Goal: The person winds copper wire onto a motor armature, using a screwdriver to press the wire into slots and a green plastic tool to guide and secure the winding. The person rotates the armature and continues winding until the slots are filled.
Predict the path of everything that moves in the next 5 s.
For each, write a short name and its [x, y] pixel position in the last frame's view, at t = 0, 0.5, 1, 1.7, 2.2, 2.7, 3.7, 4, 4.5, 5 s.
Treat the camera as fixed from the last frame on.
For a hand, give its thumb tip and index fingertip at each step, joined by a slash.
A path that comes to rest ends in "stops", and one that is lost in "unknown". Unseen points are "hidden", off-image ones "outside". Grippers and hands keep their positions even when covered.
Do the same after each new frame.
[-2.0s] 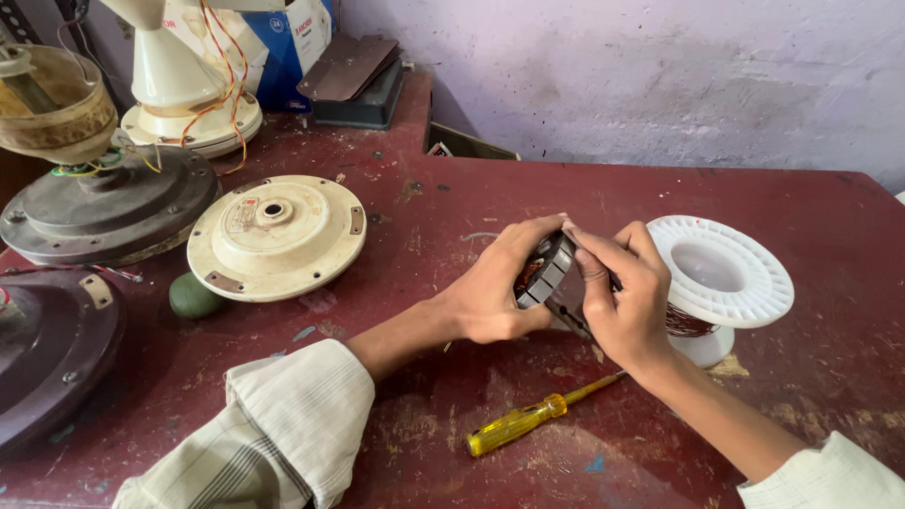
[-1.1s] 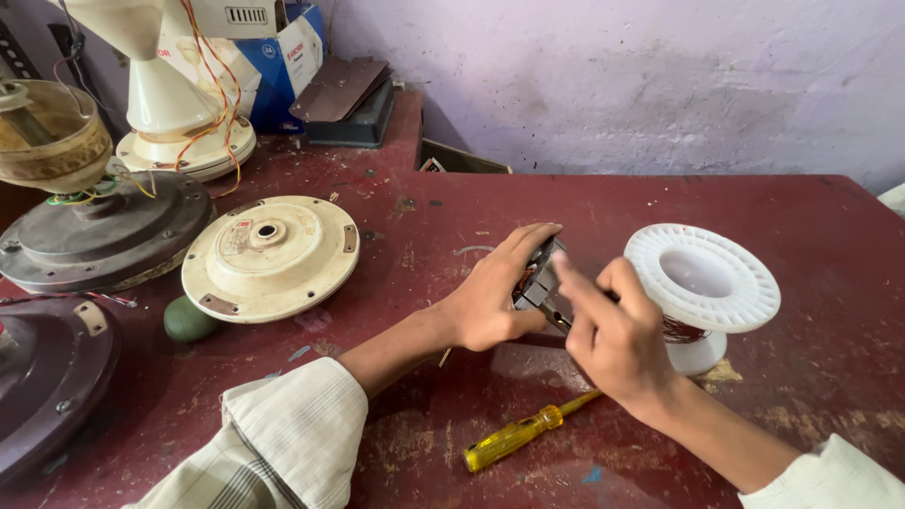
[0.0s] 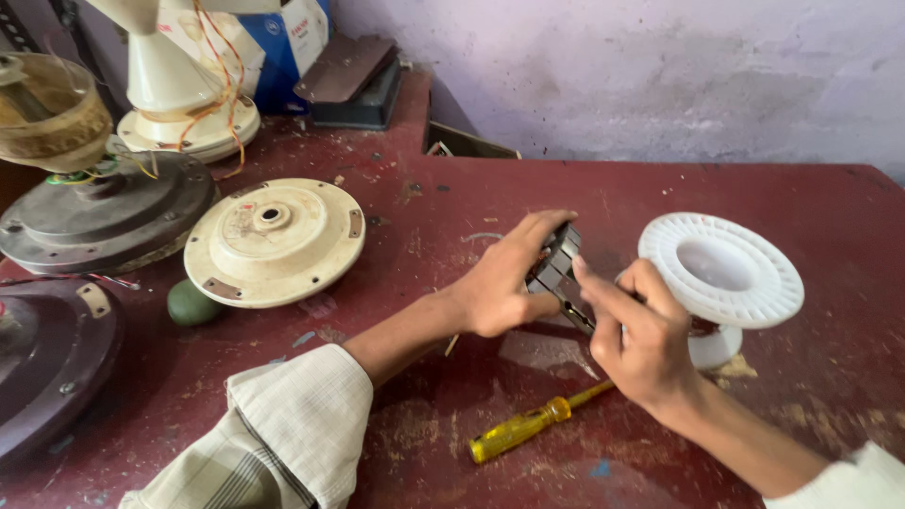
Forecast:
flat green strip: [618, 287] [623, 287] [628, 287] [623, 304] hidden hidden hidden hidden [612, 313] [637, 299]
right hand: [603, 290]/[578, 264] [600, 289]/[574, 261] [596, 282]/[568, 256] [600, 287]/[568, 266] [602, 274]/[577, 249] [604, 266]/[590, 246] [602, 281]/[575, 259] [593, 273]/[571, 255] [596, 306]/[555, 280] [602, 294]/[567, 268]

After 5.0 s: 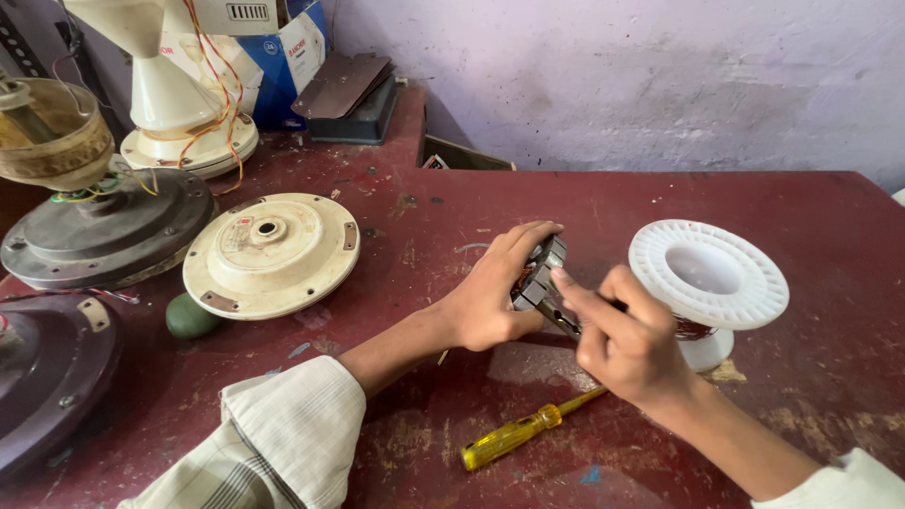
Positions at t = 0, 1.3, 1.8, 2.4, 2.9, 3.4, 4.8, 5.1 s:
round metal motor armature with copper windings: [539, 274] [538, 273] [538, 271] [537, 272] [538, 271] [533, 275] [527, 288] [526, 288]
flat green strip: [618, 305] hidden [601, 307] [596, 309] [592, 311] hidden [588, 332] [605, 307]
left hand: [535, 321]/[553, 224] [536, 319]/[552, 219] [538, 321]/[553, 218] [538, 320]/[551, 222] [534, 317]/[552, 223] [534, 321]/[549, 229] [521, 337]/[531, 250] [518, 340]/[528, 248]
right hand: [585, 300]/[551, 275] [583, 286]/[555, 261] [573, 295]/[539, 277] [576, 289]/[545, 267] [566, 296]/[531, 276] [565, 289]/[547, 269] [565, 318]/[527, 311] [575, 299]/[547, 281]

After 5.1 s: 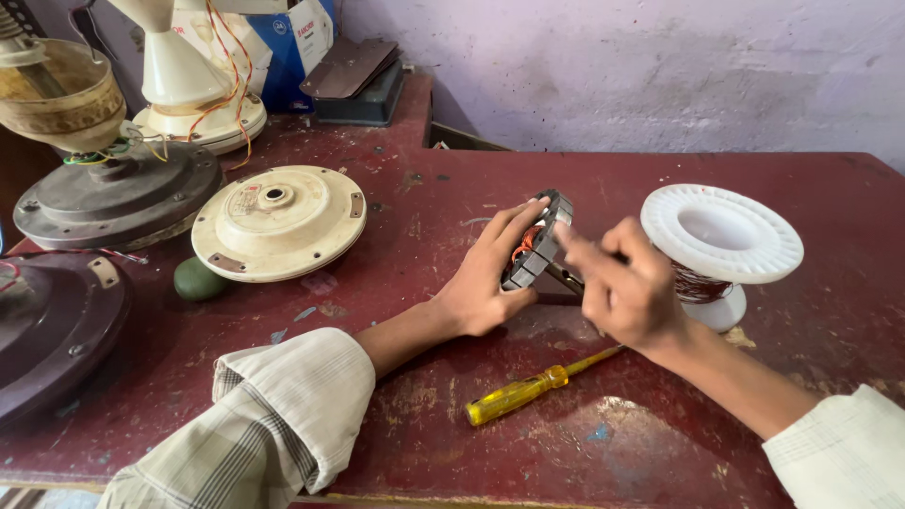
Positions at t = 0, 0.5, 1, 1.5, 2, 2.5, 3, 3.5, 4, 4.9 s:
flat green strip: [619, 259] [617, 250] [610, 258] [606, 255] [606, 255] [606, 256] [593, 270] [587, 270] [579, 279] [589, 272]
left hand: [528, 296]/[540, 200] [527, 292]/[543, 200] [527, 289]/[538, 196] [529, 287]/[537, 193] [524, 291]/[540, 196] [522, 293]/[538, 196] [524, 297]/[538, 197] [525, 290]/[537, 196] [528, 280]/[537, 193] [514, 284]/[535, 199]
right hand: [588, 254]/[559, 231] [582, 247]/[562, 221] [581, 249]/[549, 233] [594, 254]/[553, 230] [584, 227]/[570, 201] [577, 248]/[548, 225] [568, 259]/[532, 246] [567, 260]/[531, 243] [557, 266]/[526, 251] [570, 265]/[527, 248]

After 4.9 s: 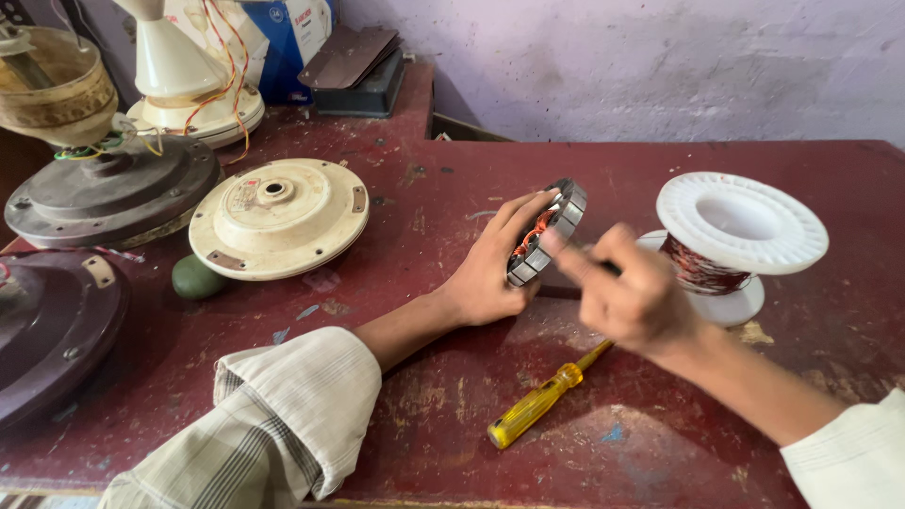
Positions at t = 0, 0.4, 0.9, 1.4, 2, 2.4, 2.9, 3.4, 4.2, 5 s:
yellow-handled screwdriver: [556, 387] [556, 387] [556, 387] [556, 387] [556, 387] [556, 387] [556, 387] [586, 413] [730, 271] [726, 347]
flat green strip: [609, 269] [648, 228] [635, 238] [586, 267] [533, 298] [553, 333] stops
right hand: [587, 261]/[542, 244] [608, 236]/[573, 215] [607, 248]/[571, 221] [609, 233]/[582, 206] [556, 316]/[545, 303] [591, 248]/[575, 242] [551, 351]/[544, 305] [606, 375]/[596, 366] [623, 258]/[642, 247] [611, 267]/[654, 259]

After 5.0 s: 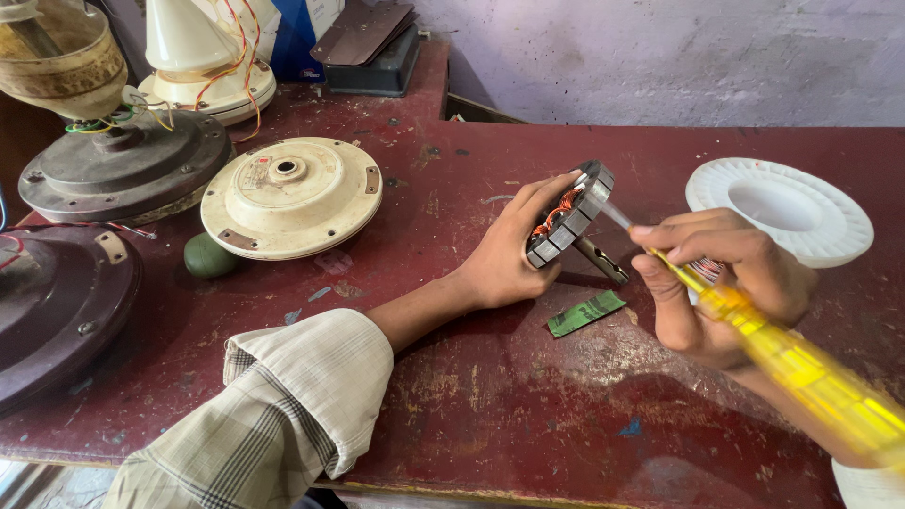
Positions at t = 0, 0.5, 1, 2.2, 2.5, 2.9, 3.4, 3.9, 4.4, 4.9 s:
yellow-handled screwdriver: [766, 336] [774, 311] [776, 300] [768, 289] [653, 394] [662, 395] [787, 278] [771, 306] [766, 300] [765, 319]
right hand: [641, 251]/[688, 243] [648, 265]/[694, 249] [649, 258]/[695, 243] [632, 245]/[639, 232] [584, 310]/[590, 299] [599, 304]/[593, 299] [670, 237]/[678, 230] [642, 244]/[638, 241] [645, 246]/[639, 247] [651, 255]/[642, 258]

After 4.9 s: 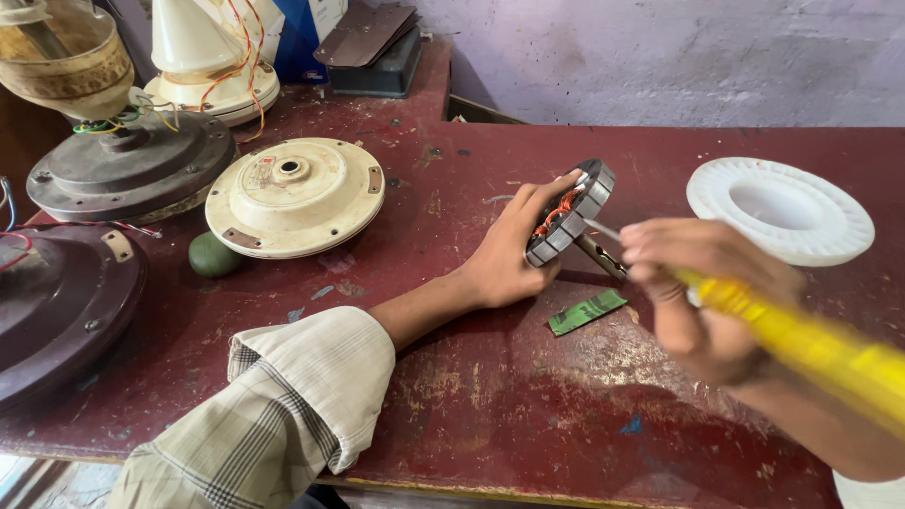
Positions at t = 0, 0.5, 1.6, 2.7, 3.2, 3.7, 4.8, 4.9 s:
yellow-handled screwdriver: [765, 318] [799, 248] [809, 180] [801, 211] [805, 221] [802, 223] [804, 242] [805, 223]
right hand: [651, 254]/[642, 257] [683, 215]/[679, 211] [719, 182]/[698, 188] [699, 198]/[682, 198] [696, 197]/[681, 196] [685, 197]/[677, 202] [677, 219]/[669, 217] [695, 203]/[680, 209]

